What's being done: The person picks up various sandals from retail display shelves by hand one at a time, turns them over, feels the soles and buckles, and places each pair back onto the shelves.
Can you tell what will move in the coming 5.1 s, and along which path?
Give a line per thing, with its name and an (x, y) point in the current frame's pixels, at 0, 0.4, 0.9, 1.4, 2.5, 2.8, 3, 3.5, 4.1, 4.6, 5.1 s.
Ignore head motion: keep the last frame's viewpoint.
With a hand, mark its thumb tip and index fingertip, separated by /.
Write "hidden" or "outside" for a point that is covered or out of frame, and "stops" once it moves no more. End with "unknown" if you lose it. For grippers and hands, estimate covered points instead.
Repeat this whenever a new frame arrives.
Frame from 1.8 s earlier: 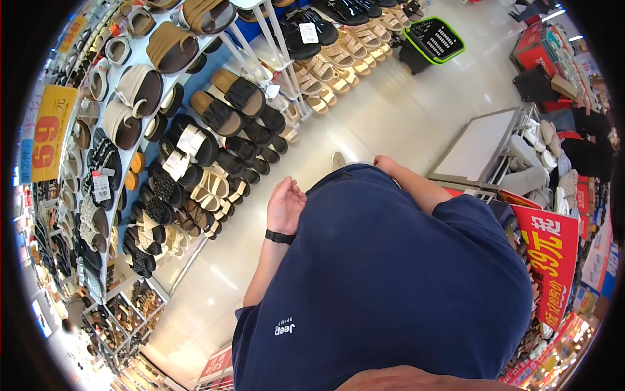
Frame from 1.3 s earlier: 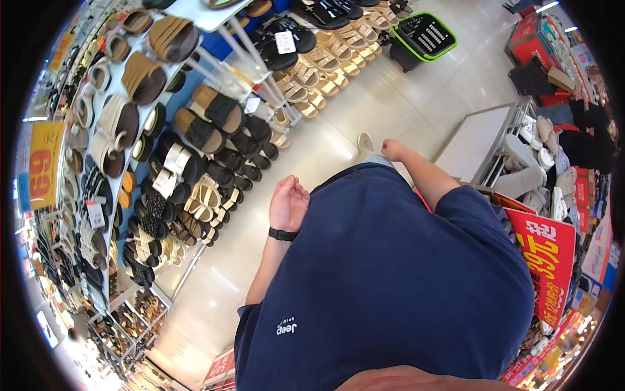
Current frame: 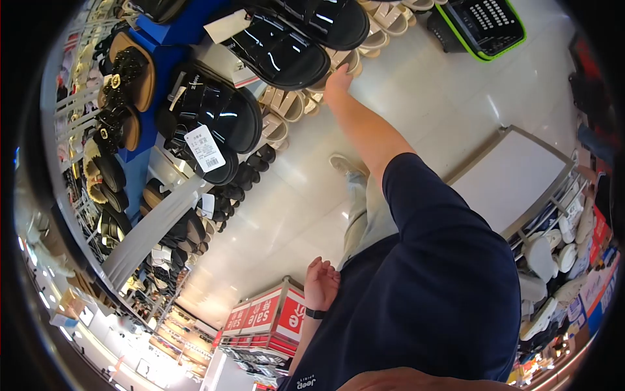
pair of glossy beige three-strap sandals: (328, 70) (331, 82) (396, 280) outside outside outside outside outside outside outside outside
left hand: (319, 263)/(319, 257) (306, 266)/(307, 261) (283, 268)/(281, 250) (364, 357)/(364, 333) (384, 351)/(393, 295) (381, 336)/(401, 282) (387, 338)/(401, 293) (388, 343)/(423, 297) (408, 329)/(433, 293) (424, 340)/(453, 307) (431, 352)/(463, 320)
right hand: (347, 64)/(345, 73) (364, 74)/(359, 84) (456, 161)/(449, 157) (528, 313)/(497, 287) (523, 311)/(523, 259) (566, 267)/(535, 257) (576, 245)/(549, 259) (573, 287)/(552, 300) (567, 321)/(532, 305) (501, 381)/(496, 345) (512, 368)/(499, 339)

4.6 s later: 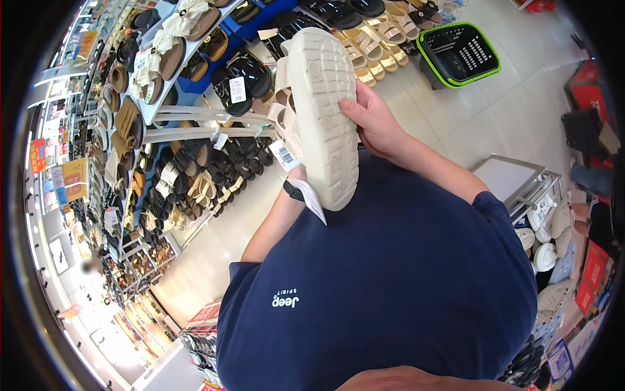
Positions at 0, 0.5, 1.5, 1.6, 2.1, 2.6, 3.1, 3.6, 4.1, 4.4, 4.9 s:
pair of glossy beige three-strap sandals: (317, 115) (321, 117) (325, 109) (331, 106) (329, 105) (314, 93) (247, 97) (253, 95) (259, 95) (261, 92) (318, 98)
left hand: (311, 131)/(334, 122) (313, 133)/(337, 123) (311, 144)/(318, 122) (315, 144)/(316, 118) (285, 138)/(314, 109) (311, 154)/(328, 117) (284, 157)/(306, 118) (283, 149)/(294, 108) (277, 149)/(283, 110) (278, 150)/(285, 112) (305, 162)/(307, 125)
right hand: (339, 99)/(328, 84) (348, 97)/(333, 86) (380, 74)/(353, 78) (384, 67)/(355, 72) (381, 63)/(346, 68) (350, 24)/(325, 36) (369, 77)/(364, 78) (351, 107)/(353, 110) (356, 104)/(358, 108) (367, 85)/(360, 90) (386, 53)/(361, 50)

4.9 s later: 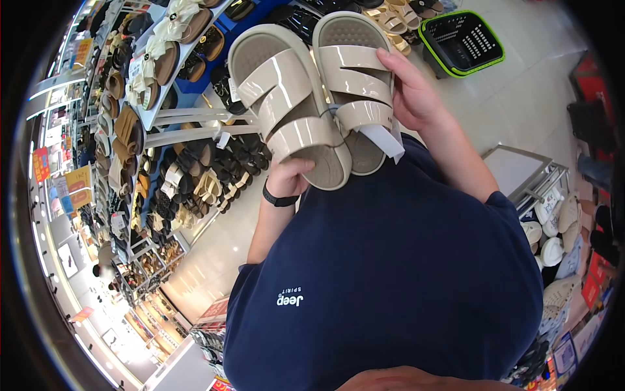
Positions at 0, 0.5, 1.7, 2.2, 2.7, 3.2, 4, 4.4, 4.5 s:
pair of glossy beige three-strap sandals: (317, 98) (332, 96) (335, 120) (342, 130) (343, 130) (339, 134) (340, 130) (345, 141) (345, 140)
left hand: (307, 164)/(307, 125) (310, 141)/(289, 118) (283, 122)/(320, 103) (285, 122)/(323, 103) (284, 122)/(322, 103) (284, 126)/(321, 105) (287, 125)/(324, 104) stops
right hand: (387, 48)/(360, 45) (398, 44)/(379, 45) (392, 34)/(376, 41) (386, 25)/(386, 52) (380, 31)/(383, 57) (364, 55)/(383, 61) (363, 57)/(370, 49) (344, 70)/(343, 43) (329, 68)/(335, 53)

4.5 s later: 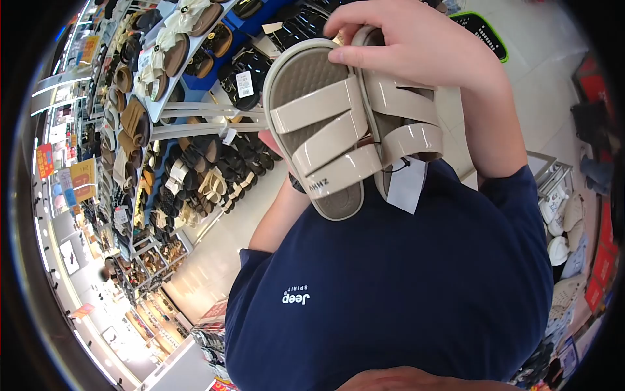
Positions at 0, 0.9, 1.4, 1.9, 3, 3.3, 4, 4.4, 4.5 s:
pair of glossy beige three-strap sandals: (353, 122) (352, 123) (355, 125) (358, 130) (398, 111) (410, 114) (434, 112) (400, 88) (376, 85)
left hand: (298, 109)/(334, 93) (288, 110)/(339, 97) (293, 111)/(339, 95) (275, 116)/(323, 93) (357, 123)/(376, 101) (370, 138)/(366, 83) (391, 202)/(398, 135) (378, 153)/(375, 125) (356, 142)/(351, 120)
right hand: (341, 43)/(345, 34) (325, 47)/(340, 45) (327, 48)/(346, 49) (324, 51)/(351, 54) (397, 9)/(362, 7) outside/(381, 3) (513, 27)/(449, 12) outside (414, 14)/(384, 10)

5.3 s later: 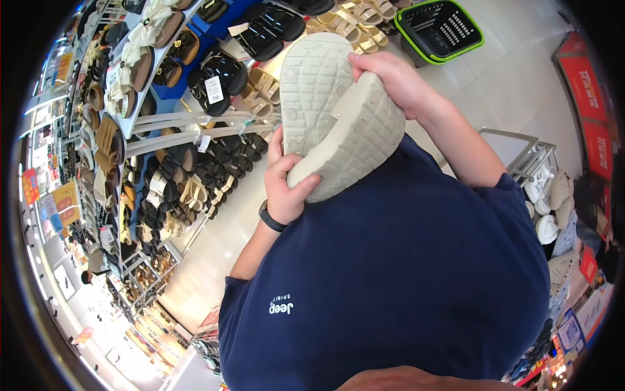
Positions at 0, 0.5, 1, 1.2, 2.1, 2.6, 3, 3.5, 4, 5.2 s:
pair of glossy beige three-strap sandals: (337, 119) (337, 119) (334, 123) (330, 127) (272, 83) (330, 165) (307, 137) (310, 123) (310, 120) (306, 80)
left hand: (318, 178)/(311, 168) (313, 183)/(313, 168) (310, 184)/(311, 171) (306, 187)/(309, 173) (298, 149)/(279, 137) (265, 158)/(228, 156) (217, 142)/(239, 110) (269, 168)/(279, 131) (268, 136)/(287, 123) (297, 93)/(301, 93)
right hand: (353, 55)/(360, 82) (350, 67)/(355, 95) (349, 72)/(350, 95) (341, 79)/(342, 103) (347, 100)/(322, 111) (381, 86)/(328, 101) (351, 118)/(333, 65) (357, 94)/(336, 83) (342, 99)/(332, 101) (320, 68)/(319, 70)

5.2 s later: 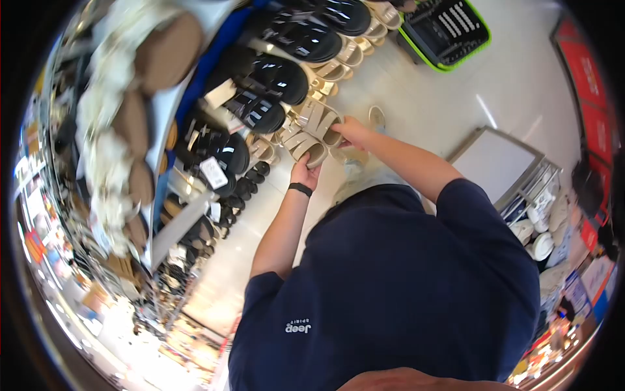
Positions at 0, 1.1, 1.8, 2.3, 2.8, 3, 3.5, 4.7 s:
pair of glossy beige three-strap sandals: (312, 135) (296, 96) stops
left hand: (306, 153)/(309, 149) (302, 119)/(308, 122) (320, 169)/(314, 166) (333, 198)/(332, 198) (341, 240)/(340, 241) (346, 239)/(344, 239) (340, 233)/(338, 234) (415, 114)/(409, 117)
right hand: (330, 127)/(328, 125) (327, 101)/(330, 100) (436, 138)/(438, 137) (413, 108)/(414, 106) (432, 150)/(434, 146) (436, 161)/(439, 155) (449, 164)/(451, 157) (501, 34)/(498, 36)

